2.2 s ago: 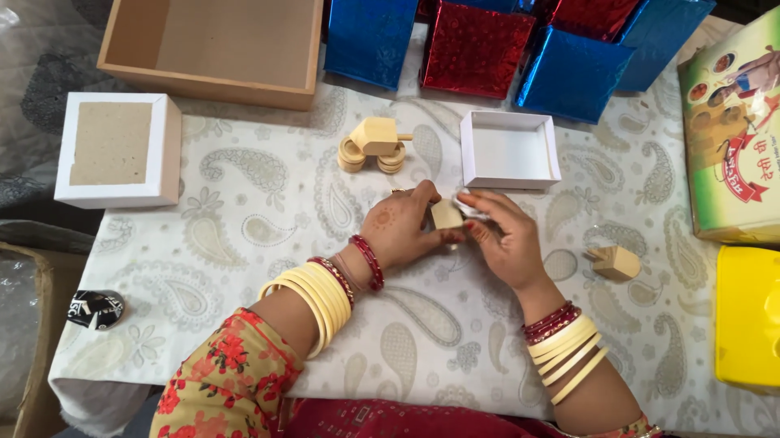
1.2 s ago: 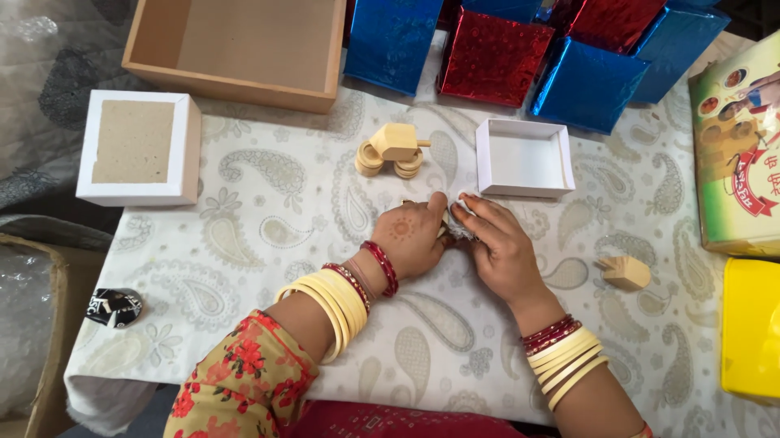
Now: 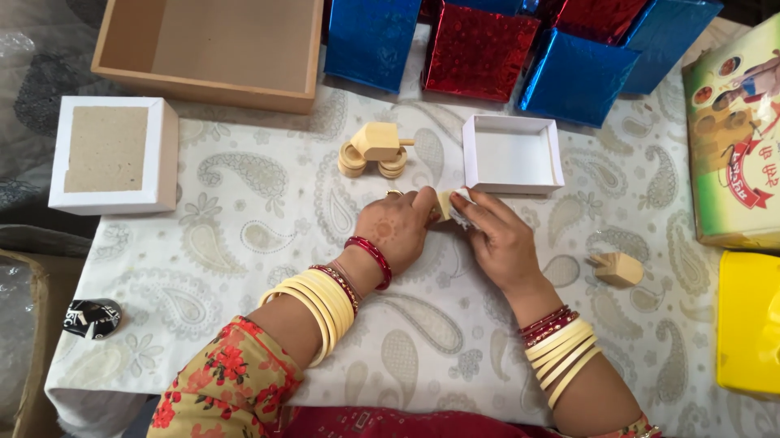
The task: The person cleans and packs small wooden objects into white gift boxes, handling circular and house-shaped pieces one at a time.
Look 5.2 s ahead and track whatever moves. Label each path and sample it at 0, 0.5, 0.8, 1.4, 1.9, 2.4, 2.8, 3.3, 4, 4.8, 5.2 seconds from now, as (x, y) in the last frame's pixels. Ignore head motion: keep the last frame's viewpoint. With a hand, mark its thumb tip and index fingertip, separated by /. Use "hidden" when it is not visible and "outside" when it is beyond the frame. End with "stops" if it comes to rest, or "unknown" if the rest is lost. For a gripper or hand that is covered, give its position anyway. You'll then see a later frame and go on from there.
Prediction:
white cleaning cloth: (461, 202) (460, 214) (485, 213) (484, 212) (469, 221) (448, 227) (477, 216) (449, 219) (469, 217) (472, 221) (472, 224)
left hand: (428, 217)/(423, 206) (430, 219)/(428, 216) (433, 214)/(427, 221) (429, 209)/(422, 206) (431, 212)/(421, 212) (431, 214)/(424, 214) (449, 224)/(430, 209) (441, 234)/(445, 190) (449, 234)/(440, 202) (447, 236)/(446, 203) (442, 233)/(443, 204)
right hand: (471, 228)/(456, 196) (476, 228)/(451, 197) (481, 218)/(473, 196) (476, 219)/(473, 194) (475, 231)/(457, 200) (449, 242)/(440, 201) (476, 223)/(466, 193) (468, 235)/(449, 198) (478, 224)/(466, 198) (477, 227)/(465, 204) (470, 224)/(468, 205)

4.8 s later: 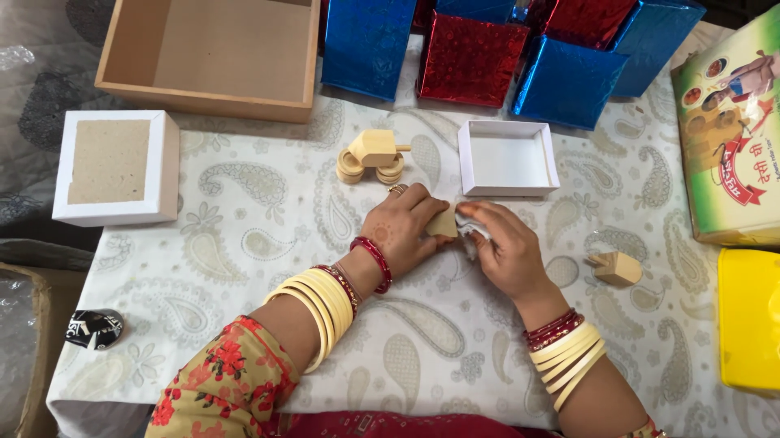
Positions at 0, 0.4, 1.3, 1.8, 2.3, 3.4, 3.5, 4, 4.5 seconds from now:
left hand: (444, 241)/(443, 208) (440, 238)/(440, 210) (450, 250)/(440, 220) (452, 246)/(439, 216) (450, 253)/(440, 229) (452, 251)/(443, 213) (453, 248)/(440, 212) (453, 246)/(441, 211) (449, 248)/(443, 218)

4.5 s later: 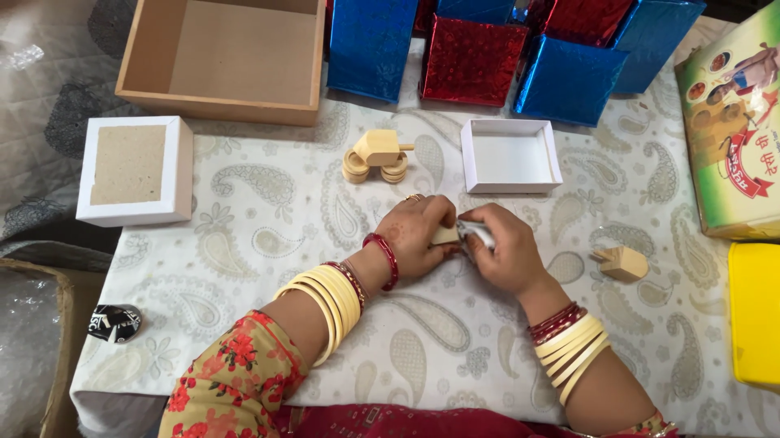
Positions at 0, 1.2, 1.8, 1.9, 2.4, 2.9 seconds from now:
wooden dreidel: (445, 235) (383, 119) (365, 116) (356, 111) (354, 130) hidden
wooden dreidel: (379, 147) (379, 147) (379, 147) (397, 113) (407, 105) (407, 105)
left hand: (455, 248)/(449, 219) (397, 135)/(381, 103) (383, 128)/(362, 99) (375, 122)/(355, 94) (354, 126)/(334, 106) (382, 146)/(371, 112)

